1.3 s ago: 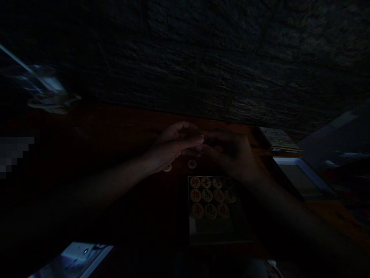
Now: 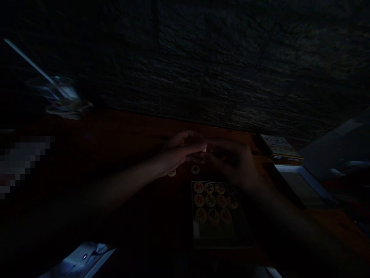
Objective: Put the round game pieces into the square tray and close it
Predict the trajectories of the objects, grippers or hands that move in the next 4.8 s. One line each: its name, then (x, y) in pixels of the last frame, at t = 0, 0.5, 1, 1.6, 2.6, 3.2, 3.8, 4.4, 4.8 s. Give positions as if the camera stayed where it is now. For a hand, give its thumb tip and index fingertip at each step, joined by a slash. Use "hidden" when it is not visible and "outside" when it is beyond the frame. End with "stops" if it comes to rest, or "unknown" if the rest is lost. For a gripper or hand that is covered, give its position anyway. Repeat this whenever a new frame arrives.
left hand: (209, 145)/(202, 139) (208, 149)/(203, 138) (208, 148)/(204, 137) (208, 149)/(205, 138) (207, 148)/(205, 139) (209, 147)/(205, 137) (209, 150)/(207, 137) (207, 143)/(208, 136) (209, 154)/(210, 142)
right hand: (203, 154)/(199, 142) (204, 155)/(200, 142) (205, 154)/(202, 142) (205, 154)/(201, 143) (204, 155)/(200, 144) (207, 151)/(204, 139) (204, 144)/(204, 144) (205, 143)/(203, 146) (203, 148)/(205, 147)

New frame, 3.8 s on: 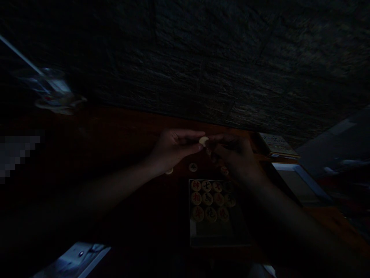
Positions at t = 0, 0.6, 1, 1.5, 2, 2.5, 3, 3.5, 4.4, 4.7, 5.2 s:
left hand: (208, 147)/(206, 134) (205, 140)/(206, 133) (208, 152)/(209, 139) (207, 150)/(210, 140) (205, 139)/(206, 132) (210, 149)/(209, 140) (207, 139)/(206, 136) (205, 142)/(206, 135) (206, 144)/(206, 144) (208, 146)/(205, 136) (207, 145)/(205, 138)
right hand: (203, 141)/(203, 142) (204, 139)/(202, 143) (202, 145)/(203, 144) (200, 145)/(203, 146) (203, 144)/(201, 138) (203, 140)/(202, 146) (204, 147)/(202, 139) (205, 148)/(202, 139) (202, 155)/(198, 145) (206, 153)/(200, 145) (206, 153)/(202, 145)

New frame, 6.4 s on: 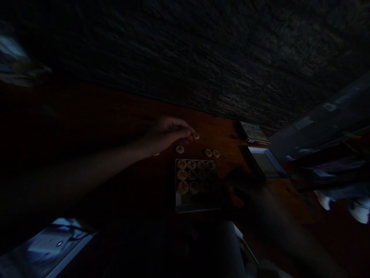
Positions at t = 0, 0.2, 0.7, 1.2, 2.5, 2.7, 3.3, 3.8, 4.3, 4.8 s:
round wooden chess piece with red character: (196, 136) (196, 136) (196, 136) (196, 136) (194, 134) (193, 128) (189, 128) (193, 138) stops
round wooden chess piece with black character: (180, 149) (180, 149) (180, 149) (180, 149) (180, 149) (180, 149) (180, 149) (180, 149) (184, 139) (188, 130)
left hand: (194, 132)/(196, 134) (194, 131)/(196, 134) (193, 132)/(195, 133) (175, 104)/(176, 110) (177, 115)/(178, 121) (188, 126)/(187, 129) (192, 129)/(190, 128) (180, 132)/(181, 132) (186, 144)/(188, 140) (190, 137)/(191, 127)
right hand: (227, 198)/(215, 192) (230, 200)/(215, 190) (227, 199)/(215, 194) (227, 163)/(222, 166) (195, 137)/(194, 136) (189, 133)/(192, 128) (186, 131)/(186, 125) (194, 137)/(194, 139) (196, 129)/(193, 133) (187, 127)/(187, 133)

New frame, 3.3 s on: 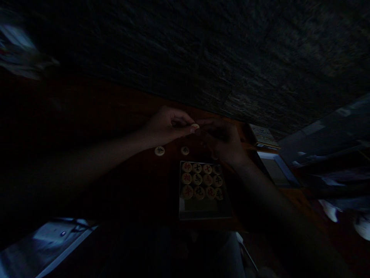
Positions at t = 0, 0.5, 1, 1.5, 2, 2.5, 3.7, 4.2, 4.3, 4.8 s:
round wooden chess piece with red character: (195, 128) (199, 138) stops
round wooden chess piece with black character: (185, 151) (185, 151) (189, 139) (195, 130) (197, 129) (200, 127) hidden hidden hidden (186, 115)
left hand: (199, 130)/(197, 128) (185, 132)/(187, 131) (191, 145)/(194, 140) (197, 138)/(198, 128) (200, 136)/(201, 126) (198, 137)/(204, 129) (196, 124)/(194, 123) unknown
right hand: (193, 131)/(192, 125) (200, 138)/(199, 139) (203, 130)/(199, 134) (194, 127)/(193, 134) (195, 126)/(194, 133) (194, 129)/(197, 133) (181, 121)/(178, 111) (21, 123)/outside (22, 126)/outside (177, 82)/(171, 79)

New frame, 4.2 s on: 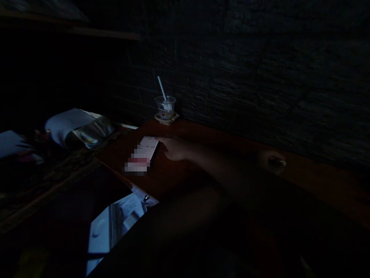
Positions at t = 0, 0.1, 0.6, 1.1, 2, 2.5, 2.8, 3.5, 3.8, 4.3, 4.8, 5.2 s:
round wooden chess piece with black character: hidden hidden (287, 164) (322, 188) (317, 189) (320, 193) (320, 197) (322, 187) (328, 193) (328, 190) (325, 189) (328, 190)
right hand: (166, 153)/(152, 139) (165, 154)/(152, 142) (294, 142)/(283, 137) (328, 185)/(310, 185) (328, 194)/(311, 189) (326, 195)/(315, 195) (323, 197)/(319, 196) (335, 197)/(323, 186) (334, 194)/(326, 194) (339, 193)/(322, 184) (325, 196)/(319, 187) (329, 196)/(321, 187)

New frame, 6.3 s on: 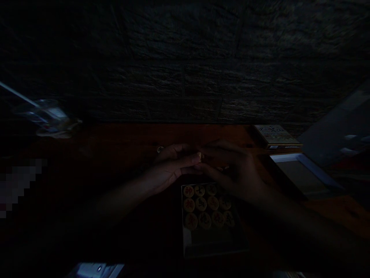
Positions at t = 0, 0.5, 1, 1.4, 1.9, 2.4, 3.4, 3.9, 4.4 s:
left hand: (203, 157)/(202, 154) (203, 160)/(195, 151) (203, 164)/(194, 150) (203, 164)/(195, 150) (203, 164)/(194, 151) (202, 163)/(193, 150) (205, 165)/(204, 151) (206, 166)/(207, 151) (201, 156)/(204, 152)
right hand: (199, 168)/(193, 152) (198, 168)/(193, 153) (198, 169)/(194, 158) (199, 169)/(194, 155) (199, 170)/(193, 155) (199, 167)/(194, 155) (198, 158)/(202, 157) (198, 161)/(203, 159) (195, 165)/(201, 160)

